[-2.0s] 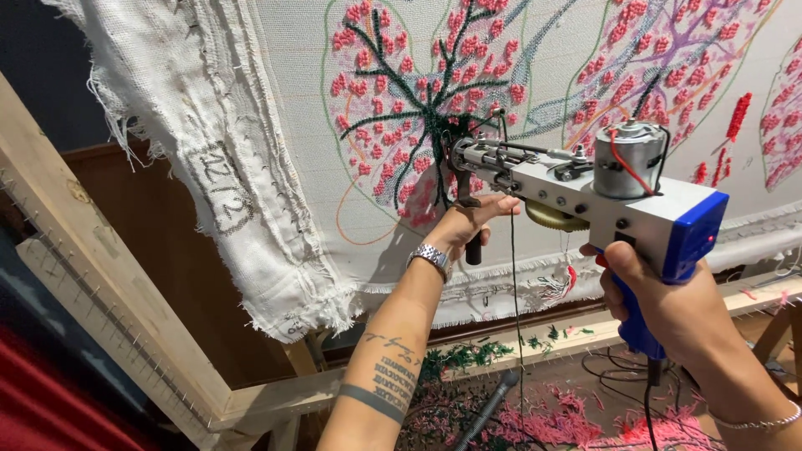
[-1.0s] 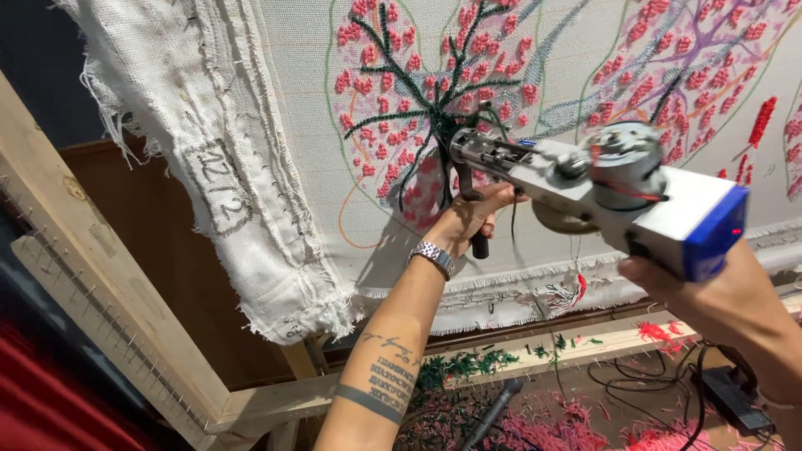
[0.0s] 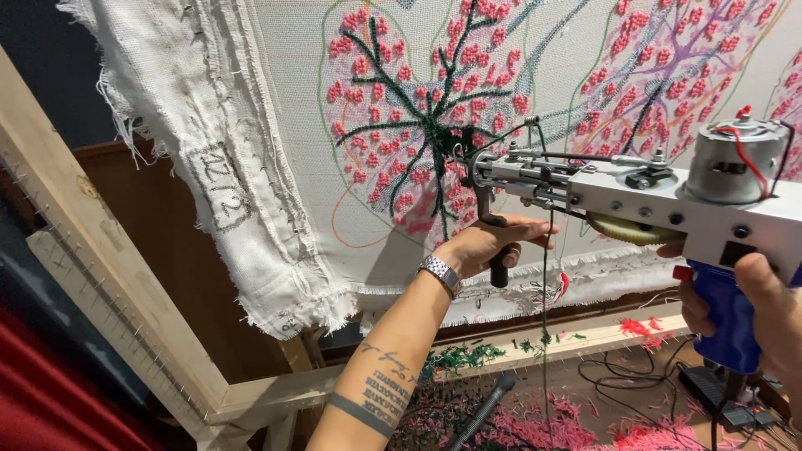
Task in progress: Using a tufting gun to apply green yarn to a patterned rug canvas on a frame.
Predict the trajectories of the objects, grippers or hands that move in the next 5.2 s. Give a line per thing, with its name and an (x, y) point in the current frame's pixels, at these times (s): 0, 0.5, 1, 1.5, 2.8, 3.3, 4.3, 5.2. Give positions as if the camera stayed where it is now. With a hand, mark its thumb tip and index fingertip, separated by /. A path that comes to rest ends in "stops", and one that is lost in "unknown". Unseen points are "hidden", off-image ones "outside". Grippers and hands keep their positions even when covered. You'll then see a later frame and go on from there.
blue and silver tufting gun: (670, 210) (653, 204) (616, 207) (610, 215) (641, 215) (676, 221) (631, 211) (653, 218)
left hand: (544, 226)/(556, 231) (531, 222)/(543, 229) (519, 213)/(526, 222) (518, 235)/(510, 242) (525, 222)/(539, 210) (544, 228)/(553, 232) (532, 223)/(530, 236) (535, 224)/(543, 229)
right hand: (754, 261)/(677, 253) (713, 241)/(656, 233) (643, 243)/(622, 249) (630, 252)/(611, 261) (666, 261)/(628, 263) (733, 275)/(658, 274) (664, 250)/(625, 262) (703, 255)/(640, 266)

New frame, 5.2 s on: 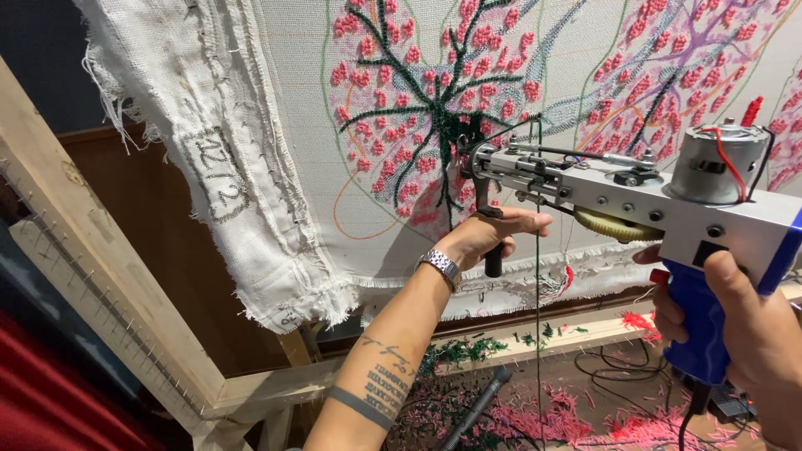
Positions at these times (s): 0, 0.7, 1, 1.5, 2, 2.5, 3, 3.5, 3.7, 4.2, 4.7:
blue and silver tufting gun: (664, 213) (652, 206) (642, 205) (601, 212) (606, 207) (681, 220) (697, 220) (683, 216) (673, 214) (608, 204) (613, 207)
left hand: (540, 218)/(547, 223) (537, 213)/(542, 218) (534, 207)/(536, 219) (520, 201)/(522, 210) (513, 191)/(520, 198) (534, 222)/(556, 220) (548, 231)/(563, 242) (546, 232)/(559, 241) (544, 228)/(556, 236) (530, 199)/(530, 213) (526, 196)/(532, 205)
right hand: (718, 252)/(648, 263) (699, 249)/(643, 254) (683, 246)/(633, 259) (616, 254)/(602, 264) (618, 253)/(600, 267) (737, 274)/(662, 279) (766, 271)/(674, 272) (743, 263)/(669, 268) (726, 259)/(665, 268) (629, 247)/(614, 246) (634, 246)/(617, 247)

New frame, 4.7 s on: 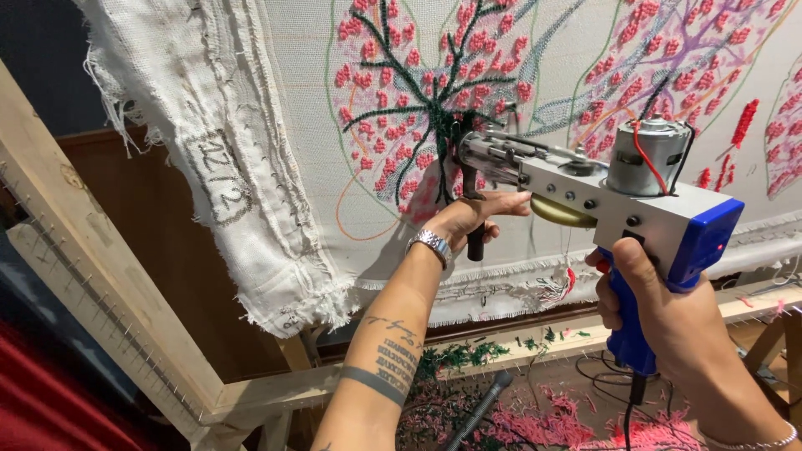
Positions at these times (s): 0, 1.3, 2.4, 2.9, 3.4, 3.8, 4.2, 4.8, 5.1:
blue and silver tufting gun: (604, 204) (714, 214) (734, 196) (747, 193) (754, 193) (756, 192) (767, 193) (785, 196) (770, 205)
left hand: (520, 195)/(526, 203) (465, 171)/(444, 155) (452, 156)/(448, 155) (457, 154)/(442, 115) (457, 119)/(433, 107) (455, 136)/(430, 110) (495, 183)/(474, 126) (519, 256)/(526, 211) (541, 238)/(518, 207)
right hand: (622, 240)/(607, 243) (796, 272)/(667, 249) outside/(686, 242) outside/(704, 246) outside/(716, 251) outside/(714, 246) outside/(722, 249) outside/(736, 252) outside/(737, 262)

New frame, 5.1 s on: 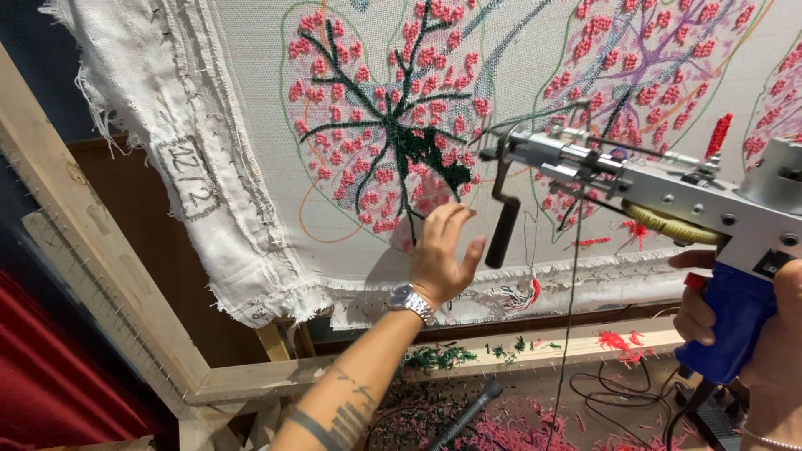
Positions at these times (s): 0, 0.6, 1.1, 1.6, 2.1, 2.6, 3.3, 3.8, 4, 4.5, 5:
blue and silver tufting gun: (708, 215) (639, 241) (635, 250) (622, 243) (597, 227) (604, 231) (632, 211) (641, 208) (638, 205) (626, 208) (602, 206)
left hand: (483, 240)/(469, 211) (500, 251)/(504, 249) (485, 267)/(487, 276) (463, 249)/(480, 251) (456, 246)/(470, 251) (459, 248)/(469, 266) (456, 260)/(453, 233) (467, 245)/(472, 234) (467, 243)/(471, 241) (463, 246)/(467, 245) (453, 241)/(442, 226)
right hand: (798, 268)/(682, 274) (668, 293)/(635, 288) (665, 291)/(627, 295) (670, 319)/(620, 298) (629, 276)/(617, 282) (626, 282)/(622, 293) (648, 271)/(648, 269) (656, 267)/(660, 268) (650, 269)/(653, 270) (638, 268)/(641, 268) (610, 268)/(614, 272)

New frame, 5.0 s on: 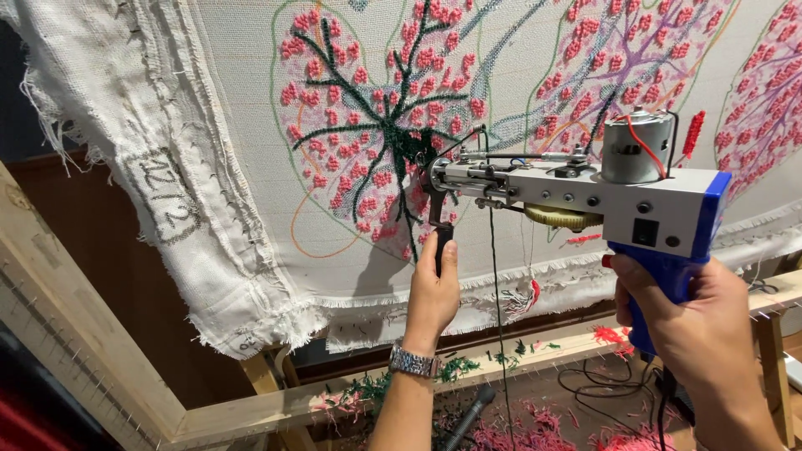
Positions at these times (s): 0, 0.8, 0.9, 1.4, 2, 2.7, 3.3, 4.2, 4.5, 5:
blue and silver tufting gun: (601, 202) (548, 228) (542, 227) (546, 223) (620, 218) (610, 213) (596, 213) (553, 216) (566, 211) (635, 198)
left hand: (451, 245)/(435, 230) (425, 233)/(417, 222) (424, 231)/(416, 220) (420, 227)/(408, 215) (492, 245)/(506, 221) (494, 259)/(496, 263) (494, 248)/(492, 259) (473, 223)/(469, 213) (478, 222)/(476, 209) (495, 231)/(511, 220)
right hand: (620, 263)/(621, 266) (547, 288)/(545, 290) (538, 282)/(544, 299) (542, 280)/(546, 292) (632, 284)/(614, 264) (621, 275)/(609, 264) (605, 278)/(593, 263) (557, 281)/(549, 275) (569, 274)/(561, 259) (642, 262)/(627, 250)

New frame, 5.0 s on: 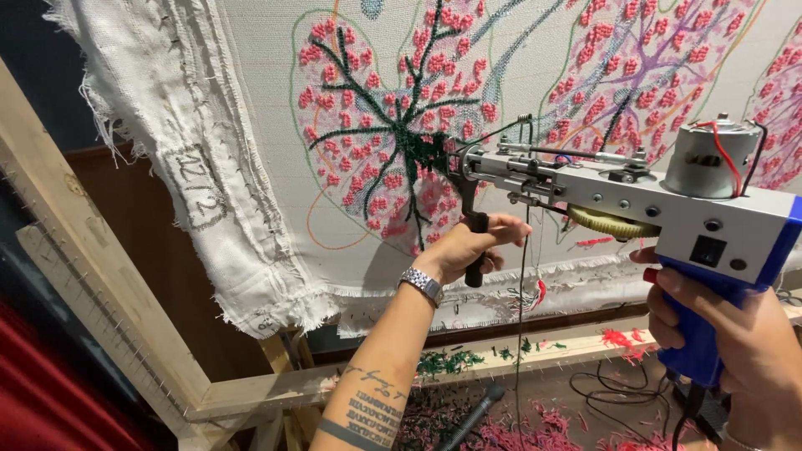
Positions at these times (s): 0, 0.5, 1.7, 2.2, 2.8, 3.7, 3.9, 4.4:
blue and silver tufting gun: (658, 210) (664, 213) (639, 213) (618, 218) (569, 225) (599, 223) (637, 220) (635, 218)
left hand: (510, 240)/(527, 229) (514, 230)/(524, 227) (508, 264)/(511, 270) (499, 263)/(506, 262) (498, 234)/(502, 230) (498, 238)/(510, 222) (507, 237)/(523, 239) (514, 255)/(521, 260)
right hand: (663, 278)/(647, 265) (673, 276)/(646, 260) (659, 276)/(630, 270) (628, 279)/(617, 274) (567, 284)/(565, 284) (603, 286)/(594, 267) (642, 287)/(626, 266) (643, 284)/(629, 266)

